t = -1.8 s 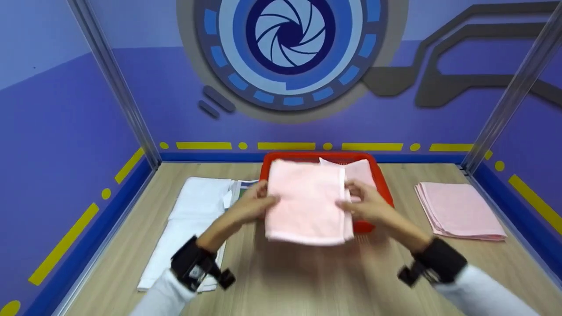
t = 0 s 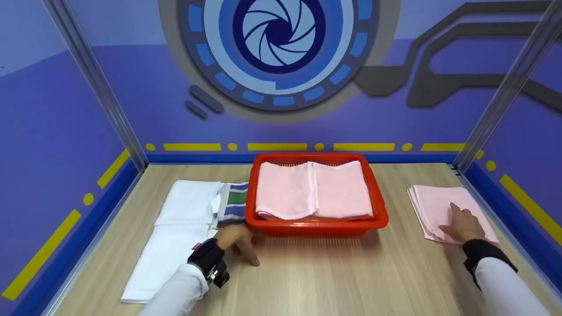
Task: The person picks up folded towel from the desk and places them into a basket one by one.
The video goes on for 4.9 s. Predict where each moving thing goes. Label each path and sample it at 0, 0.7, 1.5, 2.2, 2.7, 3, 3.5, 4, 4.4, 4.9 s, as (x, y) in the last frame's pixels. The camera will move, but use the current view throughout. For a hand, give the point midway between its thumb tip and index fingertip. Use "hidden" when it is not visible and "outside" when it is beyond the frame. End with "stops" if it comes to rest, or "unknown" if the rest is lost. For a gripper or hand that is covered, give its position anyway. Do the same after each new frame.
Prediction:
folded pink towel: (450, 213) (455, 258) (438, 269) (423, 278) (389, 279) (365, 278) (322, 275) stops
left hand: (257, 260) (256, 261) (256, 262) (258, 261) (255, 262) (256, 262) (256, 262) (266, 262) (301, 258) (300, 261)
right hand: (447, 220) (457, 248) unknown

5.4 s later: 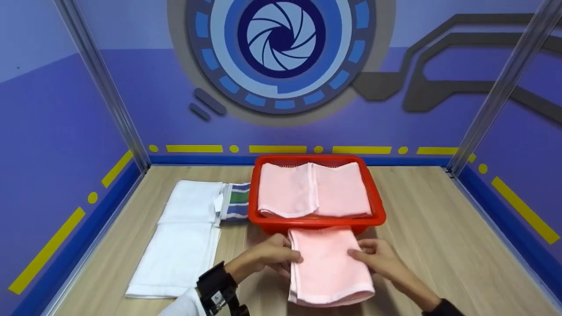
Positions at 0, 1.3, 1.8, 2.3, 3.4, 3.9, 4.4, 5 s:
folded pink towel: (328, 265) (342, 179) stops
folded white towel: (175, 260) (175, 260) (175, 260) (179, 259) (266, 272) (303, 269) (307, 268) (319, 269)
left hand: (305, 263) (318, 195) (297, 184) (166, 249) (249, 263) (283, 263) (287, 259) (294, 255)
right hand: (351, 253) (361, 183) (376, 180) (405, 255) stops

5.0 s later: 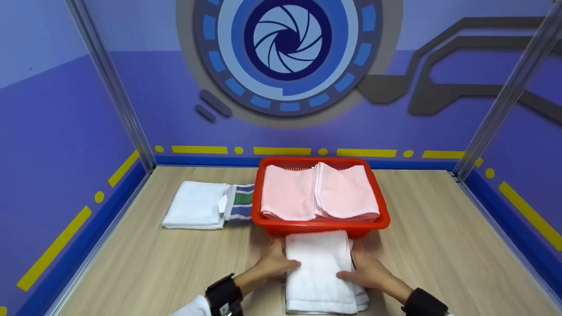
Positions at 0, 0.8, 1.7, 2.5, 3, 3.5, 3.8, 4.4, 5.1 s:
folded white towel: (322, 272) (332, 276) (317, 204) (295, 191) stops
folded white towel with tag: (197, 205) (197, 205) (197, 205) (197, 205) (197, 205) (198, 204) (198, 205) (188, 233) (193, 263)
left hand: (297, 257) (310, 265) (288, 194) (274, 188) (277, 185) (202, 203) (203, 208) (184, 243) (189, 270)
right hand: (344, 267) (352, 267) (345, 197) (318, 189) (335, 173) (406, 207) (389, 241) (386, 244) (390, 244)

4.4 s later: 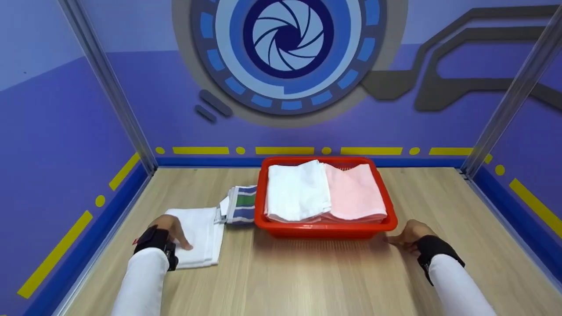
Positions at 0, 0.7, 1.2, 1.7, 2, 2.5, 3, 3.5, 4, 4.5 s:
folded white towel with tag: (191, 237) (196, 269) (229, 278) (287, 280) (314, 281) (327, 278) (328, 277) (326, 276) (329, 277) (332, 276)
left hand: (187, 247) (193, 275) (225, 284) (282, 289) (308, 286) (321, 283) (303, 270) (295, 279) (297, 278) (303, 279)
right hand: (394, 245) (398, 244) (398, 244) (396, 245) (396, 246) (396, 248) (385, 262) (355, 277) (361, 281) (357, 272)

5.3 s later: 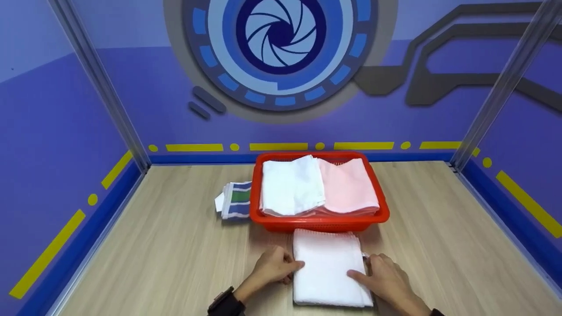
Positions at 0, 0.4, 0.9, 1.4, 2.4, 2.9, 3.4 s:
folded white towel with tag: (330, 268) (330, 266) (340, 259) (344, 171) (344, 181) stops
left hand: (302, 271) (304, 259) (314, 246) (321, 169) unknown
right hand: (359, 274) (353, 258) (359, 250) (369, 175) (364, 182) (383, 179) (394, 235)

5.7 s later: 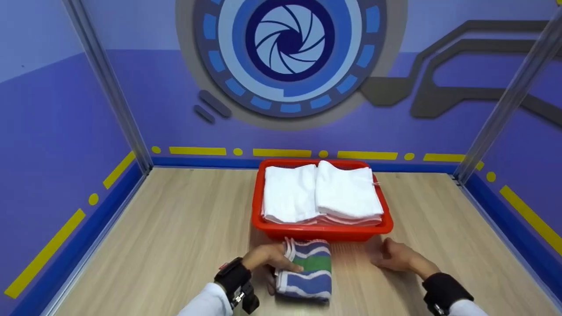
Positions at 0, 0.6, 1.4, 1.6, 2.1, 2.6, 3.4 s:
blue and green striped towel: (306, 268) (329, 271) (324, 270) (323, 266) (324, 266) (327, 243) (293, 187)
left hand: (299, 270) (316, 274) (320, 263) (319, 261) (323, 260) (311, 226) (279, 181)

